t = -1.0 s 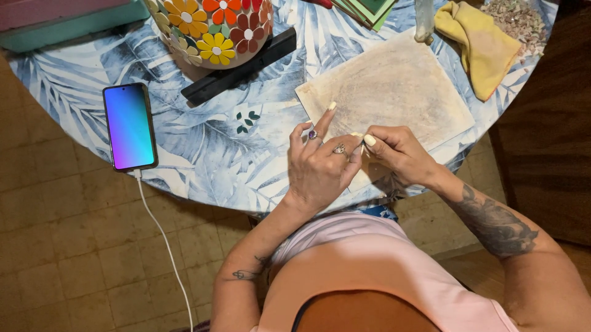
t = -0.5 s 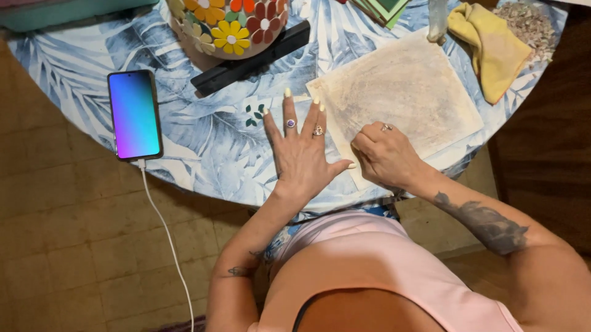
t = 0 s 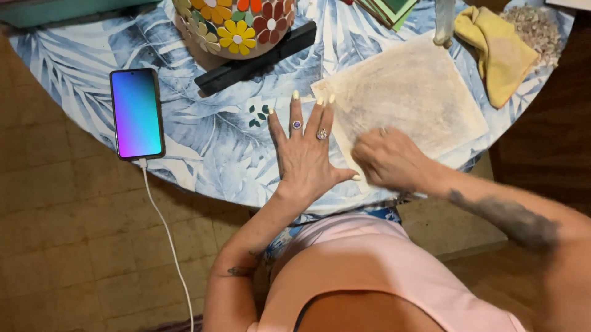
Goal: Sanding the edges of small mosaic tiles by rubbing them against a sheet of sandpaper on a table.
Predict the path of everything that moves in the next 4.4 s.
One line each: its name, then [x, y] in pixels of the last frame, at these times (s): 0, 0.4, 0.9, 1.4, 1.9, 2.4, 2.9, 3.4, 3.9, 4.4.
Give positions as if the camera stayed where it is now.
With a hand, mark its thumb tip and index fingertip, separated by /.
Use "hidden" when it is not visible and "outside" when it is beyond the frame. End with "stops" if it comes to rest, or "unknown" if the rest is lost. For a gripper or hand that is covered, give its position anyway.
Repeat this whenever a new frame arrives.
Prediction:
left hand: [358, 175]/[328, 108] [356, 174]/[319, 106] [360, 175]/[314, 104] [362, 175]/[315, 104] [356, 172]/[317, 105] [359, 173]/[316, 103] [362, 175]/[321, 103] [377, 122]/[368, 108] [369, 116]/[380, 111] [369, 126]/[373, 112]
right hand: [353, 163]/[362, 157] [336, 138]/[346, 137] [345, 166]/[358, 160] [328, 124]/[338, 123] [338, 139]/[347, 136] [348, 157]/[357, 151] [467, 94]/[463, 89] [378, 119]/[372, 135] [385, 116]/[379, 134] [388, 117]/[374, 136]

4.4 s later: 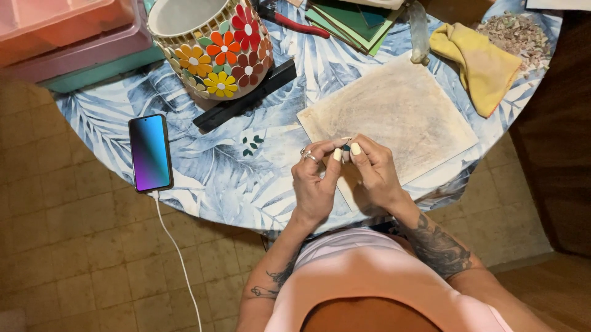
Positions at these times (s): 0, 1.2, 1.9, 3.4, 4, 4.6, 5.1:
worn beige sandpaper sheet: [387, 127] [387, 127] [387, 127] [387, 127] [383, 127] [378, 139] [383, 154]
small dark green leaf-shaped tile: [346, 148] [346, 146] [346, 147] [264, 146] stops
left hand: [336, 154]/[340, 141] [337, 151]/[343, 146] [331, 159]/[338, 150] [323, 186]/[319, 167] [330, 189]/[325, 171] [310, 174]/[307, 158] [274, 183]/[272, 163]
right hand: [353, 144]/[345, 162] [355, 145]/[345, 160] [348, 141]/[342, 159] [458, 108]/[459, 104] [462, 109]/[461, 112] [458, 133]/[454, 128] [484, 168]/[484, 152]

